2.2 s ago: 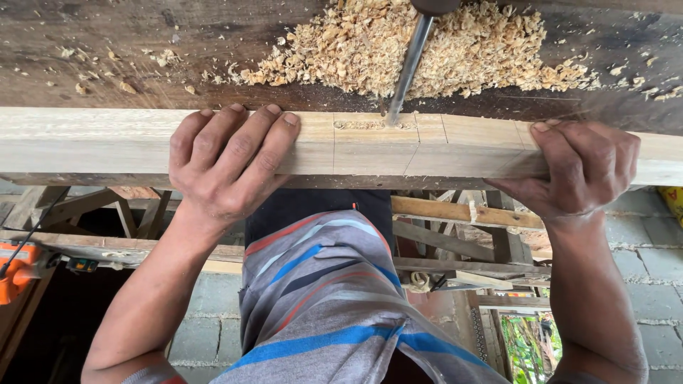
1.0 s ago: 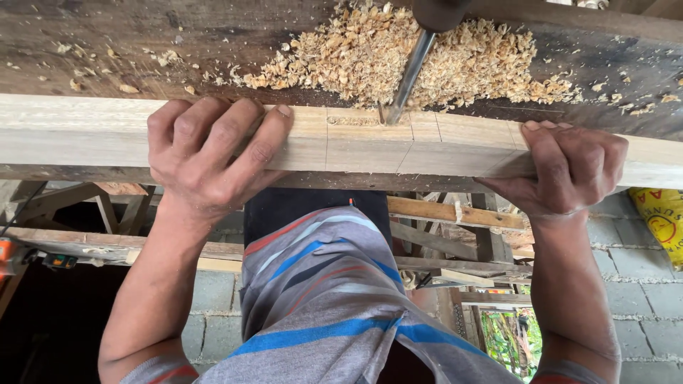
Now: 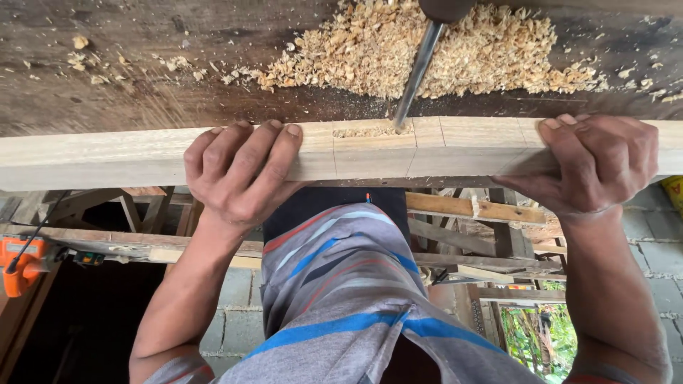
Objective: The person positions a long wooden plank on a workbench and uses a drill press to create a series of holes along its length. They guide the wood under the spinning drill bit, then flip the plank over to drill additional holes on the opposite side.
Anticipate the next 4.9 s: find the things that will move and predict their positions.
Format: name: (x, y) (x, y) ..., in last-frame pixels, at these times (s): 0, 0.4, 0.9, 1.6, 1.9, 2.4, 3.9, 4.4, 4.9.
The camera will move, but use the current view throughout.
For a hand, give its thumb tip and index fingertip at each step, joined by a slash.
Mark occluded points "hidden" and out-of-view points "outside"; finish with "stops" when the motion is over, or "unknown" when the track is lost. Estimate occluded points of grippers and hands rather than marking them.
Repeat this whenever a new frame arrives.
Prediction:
long pale wooden plank: (403, 149) (412, 135) (416, 134) (420, 128) (423, 123) (412, 138) (420, 136) (423, 132) (430, 125)
left hand: (290, 154)/(295, 133) (284, 134)/(297, 112) (289, 124)/(306, 107) (290, 127)/(305, 99) (277, 111)/(309, 90) (289, 118)/(299, 115) (296, 117)/(312, 114) (296, 113)/(312, 106) (294, 109)/(318, 95)
right hand: (496, 176)/(547, 128) (500, 172)/(563, 122) (505, 173)/(564, 121) (505, 170)/(570, 116) (511, 165)/(575, 111) (498, 173)/(567, 125) (504, 172)/(569, 122) (503, 170)/(573, 120) (508, 166)/(582, 118)

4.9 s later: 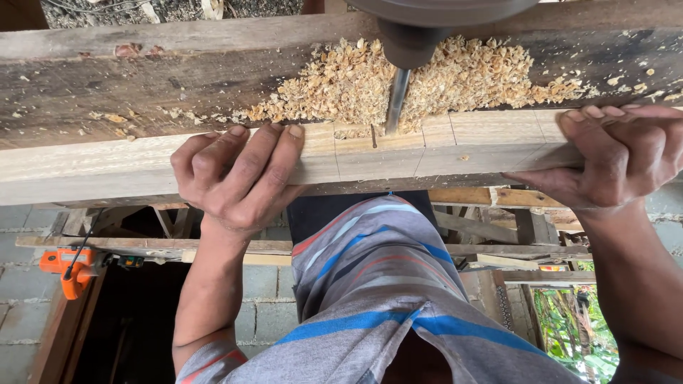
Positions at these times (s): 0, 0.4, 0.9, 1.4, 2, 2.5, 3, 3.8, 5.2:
long pale wooden plank: (412, 147) (408, 152) (401, 164) (403, 150) (392, 168) (387, 150) (395, 152) (411, 144) (422, 151)
left hand: (275, 151)/(298, 133) (282, 135)/(297, 131) (291, 162)/(297, 157) (268, 132)/(283, 134) (274, 147)/(278, 153) (244, 137)/(268, 143) (267, 133)/(275, 134) (283, 130)/(289, 134) (302, 142)/(302, 147)
right hand: (500, 177)/(573, 125) (499, 174)/(573, 124) (496, 184)/(542, 132) (495, 173)/(566, 123) (496, 179)/(546, 132) (486, 183)/(545, 125) (498, 177)/(557, 121) (513, 175)/(573, 122) (518, 181)/(584, 127)

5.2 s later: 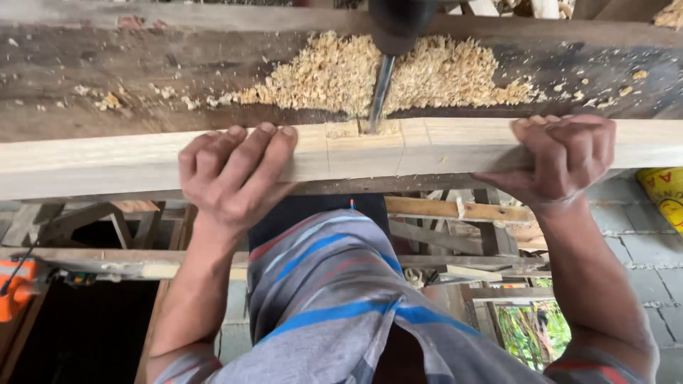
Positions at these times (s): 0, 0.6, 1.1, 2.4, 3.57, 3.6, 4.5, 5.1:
long pale wooden plank: (394, 147) (395, 145) (391, 146) (378, 147) (385, 151) (386, 151) (419, 148) (437, 142)
left hand: (290, 133)/(290, 137) (277, 127)/(287, 127) (278, 131)/(282, 135) (262, 131)/(272, 140) (273, 127)/(279, 127) (269, 129)/(280, 126) (311, 134)/(315, 125) (333, 126)/(329, 120)
right hand: (475, 178)/(523, 133) (475, 173)/(525, 126) (474, 177)/(520, 132) (463, 177)/(503, 131) (468, 177)/(510, 131) (470, 178)/(512, 131) (496, 175)/(543, 128) (502, 168)/(561, 131)

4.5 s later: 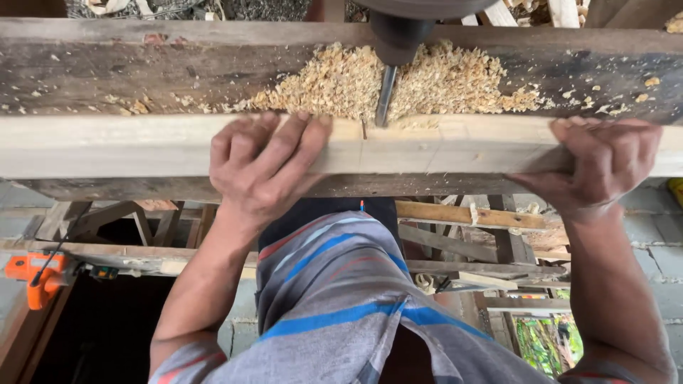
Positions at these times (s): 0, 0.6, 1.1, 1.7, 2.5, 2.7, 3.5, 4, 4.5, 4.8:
long pale wooden plank: (427, 143) (446, 137) (410, 144) (423, 143) (378, 144) (387, 145) (420, 182) (359, 190) (419, 180) (435, 160)
left hand: (319, 126)/(324, 118) (341, 119)/(337, 113) (305, 120)/(309, 125) (316, 122)/(309, 122) (266, 124)/(267, 123) (278, 160)/(266, 116) (342, 259)/(286, 201) (263, 241)/(213, 209) (300, 253)/(232, 181) (358, 225)/(310, 151)
right hand: (507, 172)/(559, 125) (514, 165)/(577, 129) (483, 176)/(532, 133) (494, 178)/(544, 135) (457, 173)/(501, 124) (467, 173)/(510, 120) (517, 175)/(563, 109) (465, 185)/(500, 128) (482, 192)/(517, 131) (539, 169)/(562, 115)

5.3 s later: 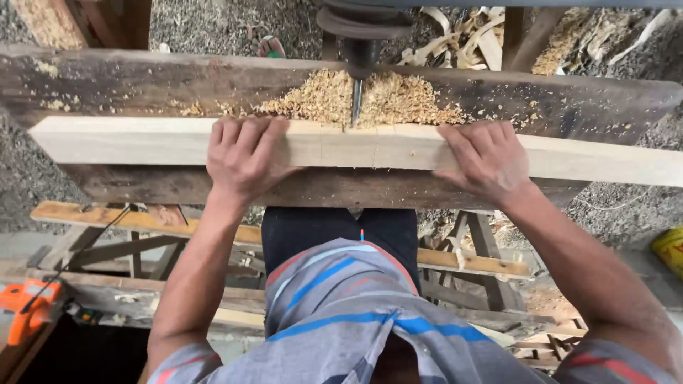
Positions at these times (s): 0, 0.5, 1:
left hand: (300, 148)/(284, 124) (294, 157)/(266, 123) (321, 163)/(287, 125)
right hand: (434, 173)/(445, 128) (415, 172)/(428, 129) (443, 172)/(451, 131)

